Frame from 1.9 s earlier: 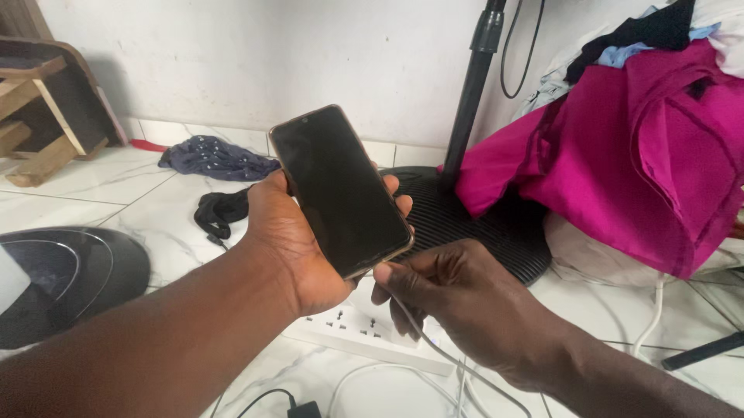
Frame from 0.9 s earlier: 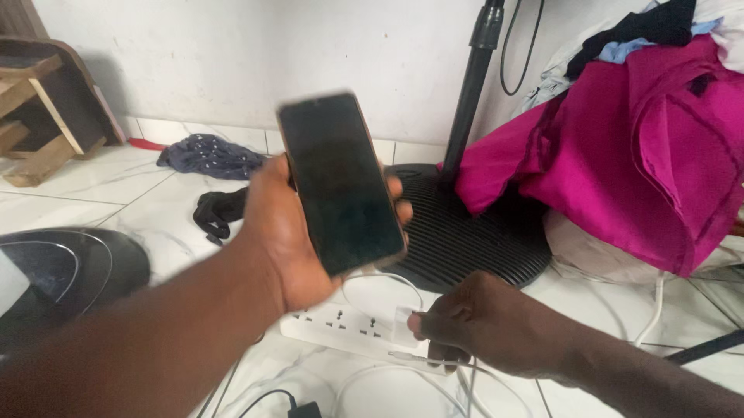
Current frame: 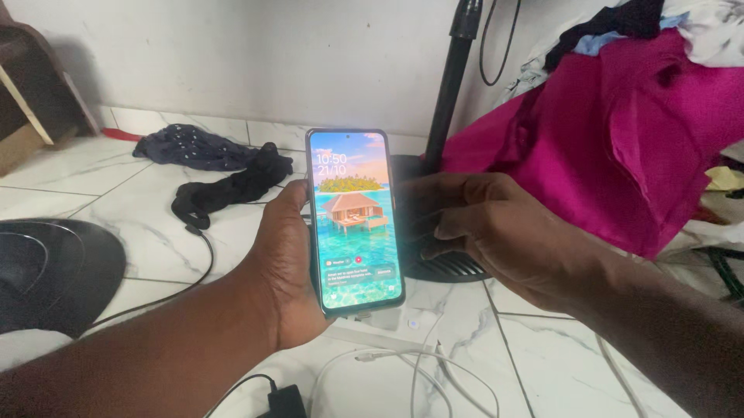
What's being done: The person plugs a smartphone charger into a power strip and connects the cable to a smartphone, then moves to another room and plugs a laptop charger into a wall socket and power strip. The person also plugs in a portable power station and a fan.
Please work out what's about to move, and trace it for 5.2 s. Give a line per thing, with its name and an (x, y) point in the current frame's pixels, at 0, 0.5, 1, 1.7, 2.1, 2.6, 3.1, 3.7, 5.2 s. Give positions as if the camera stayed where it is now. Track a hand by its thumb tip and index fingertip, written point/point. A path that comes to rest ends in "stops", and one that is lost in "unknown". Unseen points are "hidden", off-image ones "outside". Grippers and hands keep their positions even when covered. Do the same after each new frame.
smartphone: (355, 219) (395, 240) (461, 246) (549, 332) (541, 337) (535, 339) stops
white charger adapter: (385, 317) (385, 317) (385, 317) (385, 317) (385, 317) (385, 317) (386, 306) (386, 300) hidden
left hand: (319, 171)/(385, 198) (347, 201)/(382, 204) (421, 234)/(452, 263) (430, 338)/(432, 346) (418, 365)/(402, 381) (384, 371)/(372, 388) (344, 365)/(345, 306) (350, 383)/(351, 311) (326, 377)/(325, 373)
right hand: (434, 236)/(391, 208) (413, 243)/(394, 233) (447, 290)/(478, 227) (526, 353)/(545, 331) (527, 364)/(550, 341) (458, 295)/(456, 289) (387, 326)/(391, 306) (373, 317)/(392, 292) outside

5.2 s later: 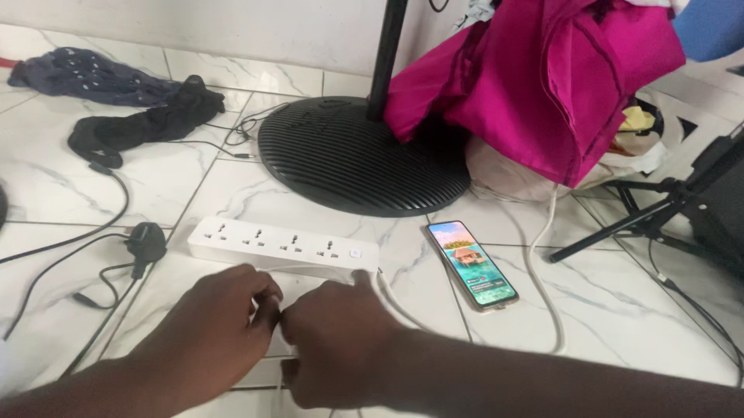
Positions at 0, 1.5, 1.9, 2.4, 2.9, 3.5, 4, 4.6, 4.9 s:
left hand: (271, 312)/(270, 309) (296, 183)/(293, 177) outside unknown
right hand: (301, 378)/(314, 357) (393, 180)/(397, 190) outside/(391, 28) unknown

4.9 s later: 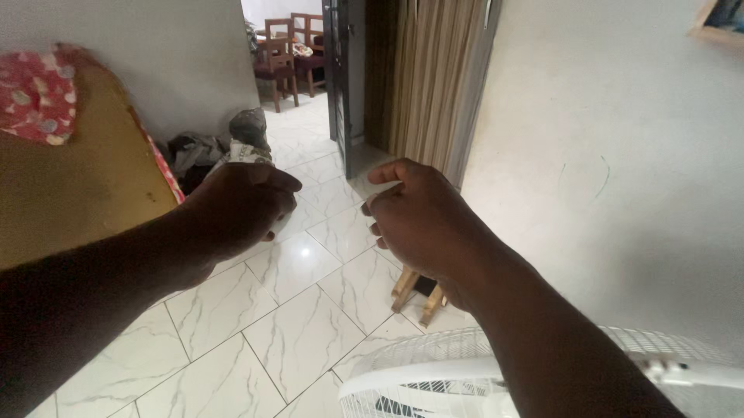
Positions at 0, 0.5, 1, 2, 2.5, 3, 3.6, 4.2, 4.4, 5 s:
left hand: (294, 201)/(301, 201) (257, 181)/(265, 180) (221, 145)/(225, 123) (239, 31)/(234, 10) (243, 17)/outside (258, 3)/outside (268, 4)/outside (283, 10)/outside (290, 13)/(286, 4) (302, 12)/(300, 4)
right hand: (378, 211)/(366, 184) (299, 182)/(317, 175) (277, 133)/(292, 131) (260, 31)/(275, 24) (260, 11)/(270, 5) (279, 8)/outside (295, 7)/outside (310, 17)/(315, 10) (313, 17)/(318, 11) (315, 20)/(322, 17)

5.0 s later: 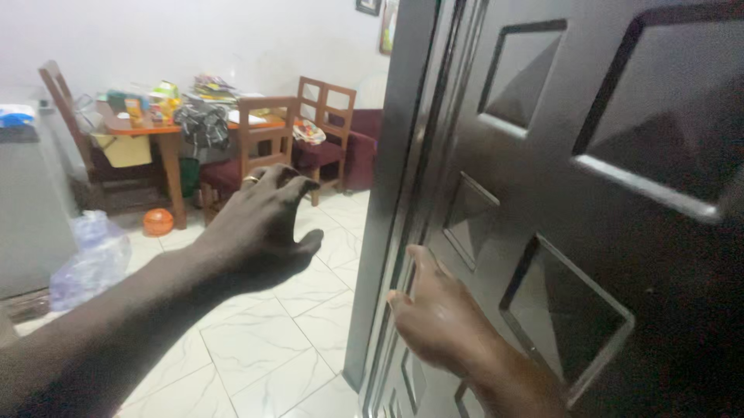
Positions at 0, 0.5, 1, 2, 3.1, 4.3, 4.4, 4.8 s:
left hand: (318, 234)/(309, 180) (303, 151)/(299, 121) (294, 113)/(291, 97) (308, 88)/(309, 74) (363, 81)/(364, 70) (409, 79)/(412, 70) (414, 78)/(417, 70) (433, 79)/(436, 71)
right hand: (389, 297)/(418, 252) (341, 189)/(369, 170) (321, 133)/(339, 121) (335, 110)/(350, 101) (378, 93)/(392, 88) (416, 86)/(429, 82) (420, 87)/(433, 84) (439, 86)/(451, 85)

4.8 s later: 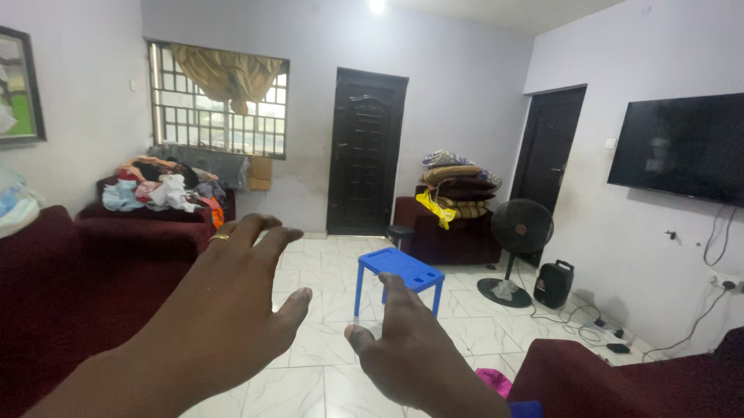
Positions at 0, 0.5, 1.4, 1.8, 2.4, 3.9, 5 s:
left hand: (302, 305)/(285, 239) (327, 228)/(324, 196) (377, 195)/(377, 177) (402, 185)/(402, 171) (424, 171)/(426, 163) (511, 185)/(515, 179) (591, 199)/(596, 193)
right hand: (356, 333)/(393, 285) (356, 264)/(389, 240) (389, 208)/(411, 198) (422, 199)/(441, 193) (451, 197)/(470, 195) (530, 193)/(544, 191) (612, 205)/(626, 204)

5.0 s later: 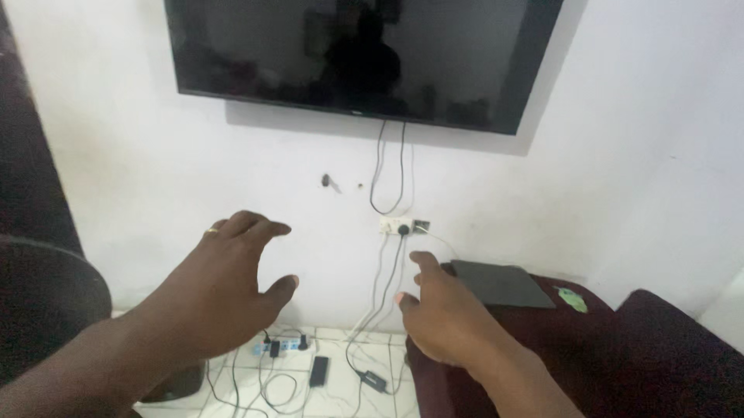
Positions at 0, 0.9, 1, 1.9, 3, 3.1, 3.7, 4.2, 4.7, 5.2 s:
black laptop charger cable: (398, 381) (398, 381) (398, 381) (398, 381) (398, 381) (398, 381) (398, 381) (438, 292) (438, 294) (424, 290)
left hand: (293, 283)/(280, 231) (366, 215)/(360, 194) (370, 215)/(365, 197) (411, 250)/(403, 241) (418, 242)/(403, 237) (417, 237)/(404, 238) (436, 264)/(434, 265) (448, 261)/(449, 263) (449, 259)/(449, 265) (422, 260)/(422, 264)
right hand: (407, 299)/(422, 260) (442, 239)/(448, 231) (438, 238)/(447, 232) (456, 270)/(464, 266) (449, 265)/(448, 259) (447, 263)/(449, 260) (468, 266)/(467, 261) stops

